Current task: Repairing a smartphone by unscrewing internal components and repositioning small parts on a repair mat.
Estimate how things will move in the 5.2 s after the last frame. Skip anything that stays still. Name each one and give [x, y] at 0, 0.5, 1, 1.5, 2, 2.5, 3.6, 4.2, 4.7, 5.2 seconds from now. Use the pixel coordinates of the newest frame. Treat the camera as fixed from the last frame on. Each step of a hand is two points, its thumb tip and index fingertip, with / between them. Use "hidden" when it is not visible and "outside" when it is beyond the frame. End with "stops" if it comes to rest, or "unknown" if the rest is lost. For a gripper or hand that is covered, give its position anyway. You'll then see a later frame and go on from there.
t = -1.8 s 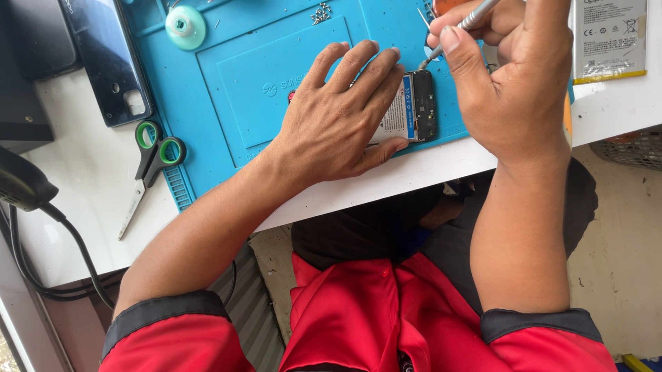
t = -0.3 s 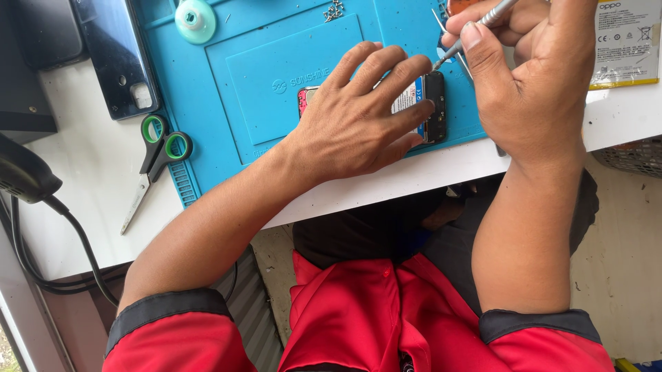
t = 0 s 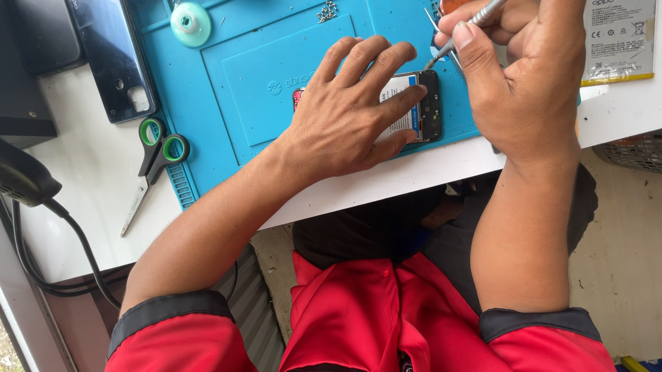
silver precision screwdriver with red cap: [476, 21] [474, 24] [474, 27] [474, 26] [481, 24] [478, 27] [477, 26] [446, 50] [454, 56] [486, 45]
left hand: [415, 128]/[421, 85] [416, 127]/[416, 77] [413, 125]/[418, 86] [416, 127]/[412, 79] [416, 126]/[406, 80] [413, 131]/[397, 99] [405, 119]/[391, 101] [389, 88]/[383, 73] [385, 94]/[377, 88] [367, 86]/[374, 79]
right hand: [461, 18]/outside [462, 19]/outside [431, 29]/[494, 7] [458, 23]/[495, 7] [451, 20]/outside [466, 24]/outside [448, 30]/outside [418, 57]/outside [424, 62]/outside [453, 46]/outside

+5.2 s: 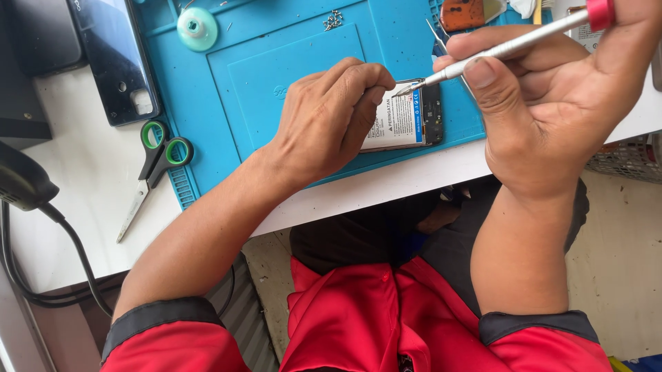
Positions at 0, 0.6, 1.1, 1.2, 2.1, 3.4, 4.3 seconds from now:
silver precision screwdriver with red cap: [501, 51] [495, 50] [487, 63] [491, 61] [476, 95] [491, 114] [507, 143]
left hand: [379, 89]/[385, 83] [376, 90]/[386, 88] [385, 96]/[390, 89] [387, 100]/[393, 90] [369, 94]/[386, 77] [412, 144]/[423, 92] [401, 65]/[404, 77]
right hand: [466, 52]/outside [460, 51]/outside [454, 68]/outside [456, 66]/[547, 6] [457, 100]/[480, 41] [484, 112]/[520, 61] [501, 145]/[542, 108]

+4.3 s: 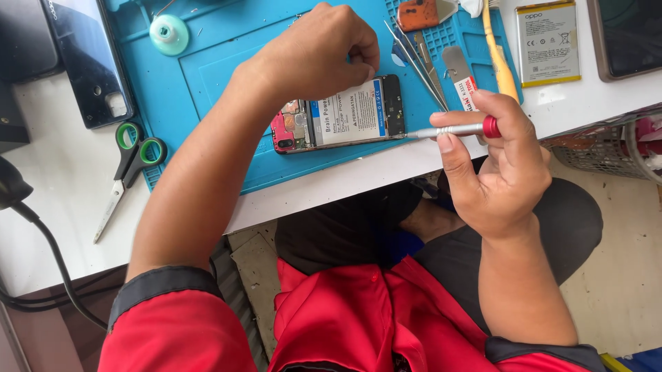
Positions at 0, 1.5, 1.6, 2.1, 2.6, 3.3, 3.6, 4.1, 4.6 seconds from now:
left hand: [362, 66]/[366, 76] [379, 75]/[372, 76] [379, 77]/[374, 76] [383, 80]/[388, 65] [388, 95]/[373, 86] [376, 98]/[375, 79] [382, 102]/[375, 78] [395, 99]/[373, 79] [395, 103]/[379, 76]
right hand: [447, 134]/[477, 98] [453, 139]/[488, 105] [453, 139]/[489, 107] [445, 137]/[482, 103] [441, 134]/[480, 102] [442, 137]/[485, 106] stops

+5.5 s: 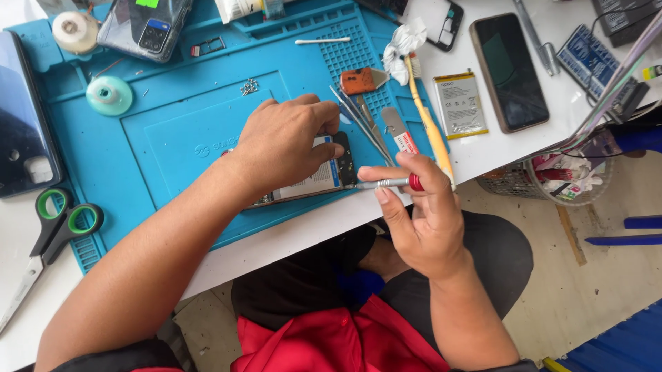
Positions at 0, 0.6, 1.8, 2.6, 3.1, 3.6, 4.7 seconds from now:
silver precision screwdriver with red cap: [387, 183] [386, 173] [384, 178] [400, 152] [372, 147] stops
left hand: [340, 149]/[329, 136] [349, 145]/[336, 125] [346, 140]/[333, 126] [317, 129]/[328, 135] [327, 130]/[337, 130] [333, 131]/[331, 143] [334, 136]/[333, 144]
right hand: [380, 192]/[398, 158] [372, 181]/[400, 146] [366, 190]/[401, 153] [377, 165]/[387, 110] [342, 165]/[355, 110] [343, 164]/[352, 108] [339, 156]/[348, 110]

